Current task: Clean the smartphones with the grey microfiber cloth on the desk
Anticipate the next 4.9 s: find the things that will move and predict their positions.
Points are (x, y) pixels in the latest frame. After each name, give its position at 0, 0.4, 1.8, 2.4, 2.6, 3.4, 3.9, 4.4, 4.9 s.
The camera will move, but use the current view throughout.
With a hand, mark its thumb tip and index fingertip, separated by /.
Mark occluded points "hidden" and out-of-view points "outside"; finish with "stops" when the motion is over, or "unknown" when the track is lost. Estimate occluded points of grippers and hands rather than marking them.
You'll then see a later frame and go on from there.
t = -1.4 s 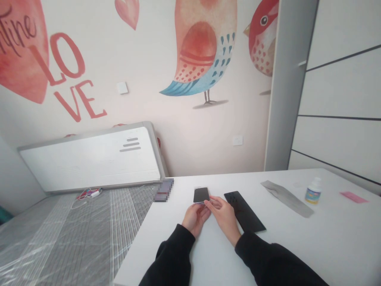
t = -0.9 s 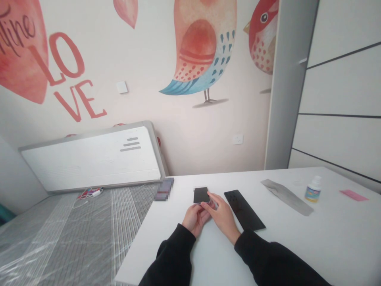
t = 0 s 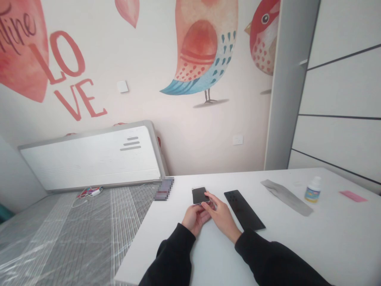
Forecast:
black smartphone with silver edge: (199, 195) (201, 195) (200, 195) (199, 195) (199, 203) (200, 233) (198, 245) (201, 228) (205, 227)
grey microfiber cloth: (287, 197) (287, 197) (287, 197) (287, 197) (287, 197) (244, 197) (198, 219) (198, 241) (199, 243)
left hand: (206, 200)/(208, 202) (206, 199)/(208, 201) (200, 198)/(203, 199) (200, 204)/(201, 201) (194, 211)/(196, 210) (205, 250)/(193, 228) (200, 258)/(184, 228) (198, 261)/(183, 225) (197, 262)/(184, 225)
right hand: (203, 202)/(204, 193) (203, 201)/(204, 194) (207, 196)/(207, 194) (207, 192)/(208, 190) unknown

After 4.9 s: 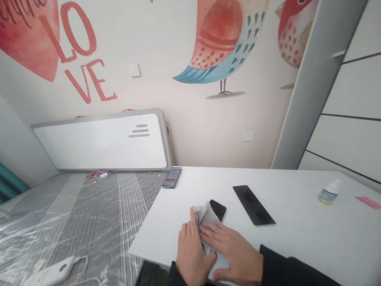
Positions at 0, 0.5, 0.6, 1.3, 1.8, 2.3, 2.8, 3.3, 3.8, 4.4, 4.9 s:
black smartphone with silver edge: (214, 215) (216, 218) (215, 212) (217, 215) (217, 216) (207, 215) stops
large black smartphone: (254, 205) (254, 205) (254, 205) (254, 205) (254, 205) (254, 205) (224, 207) (228, 211) stops
grey microfiber cloth: (207, 229) (208, 226) (205, 224) (209, 228) (204, 227) (270, 193) (237, 237) (255, 211) (263, 220) (257, 203) (280, 210)
left hand: (203, 245)/(192, 212) (201, 242)/(188, 210) (201, 243)/(190, 210) (200, 242)/(190, 211) (199, 239)/(189, 212) (203, 230)/(193, 208) (210, 229)/(199, 205) (219, 241)/(220, 214) (246, 237)/(234, 202) (253, 188)/(245, 193) (264, 190)/(255, 198)
right hand: (211, 268)/(199, 224) (211, 275)/(201, 225) (212, 270)/(202, 226) (218, 284)/(202, 229) (213, 275)/(197, 229) (265, 186)/(254, 187) (232, 213)/(230, 202) (251, 190)/(249, 195) (258, 207)/(251, 219) (272, 193)/(263, 195) (277, 185)/(272, 195)

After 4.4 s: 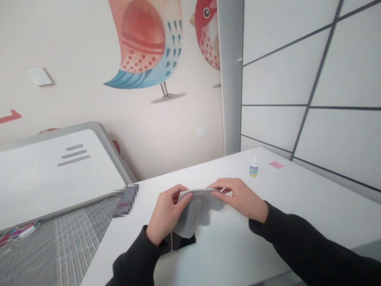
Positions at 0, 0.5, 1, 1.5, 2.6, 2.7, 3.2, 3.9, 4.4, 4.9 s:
grey microfiber cloth: (198, 208) (216, 208) (212, 192) (220, 226) (216, 215) stops
small white spray bottle: (254, 166) (254, 166) (254, 166) (254, 166) (238, 178) (235, 185) (231, 199) (228, 204) (232, 203) (263, 165)
left hand: (193, 194)/(190, 199) (201, 193)/(199, 201) (199, 195)/(201, 189) (224, 244)/(214, 211) (148, 195)/(151, 192) (148, 195)/(153, 193) (152, 193)/(154, 195) stops
right hand: (210, 192)/(206, 195) (211, 183)/(213, 192) (220, 191)/(216, 194) (224, 224)/(217, 202) (237, 168)/(229, 166) (235, 174)/(222, 171) (221, 200)/(212, 188) (221, 205)/(214, 201) (223, 204)/(218, 201) (252, 164)/(254, 160)

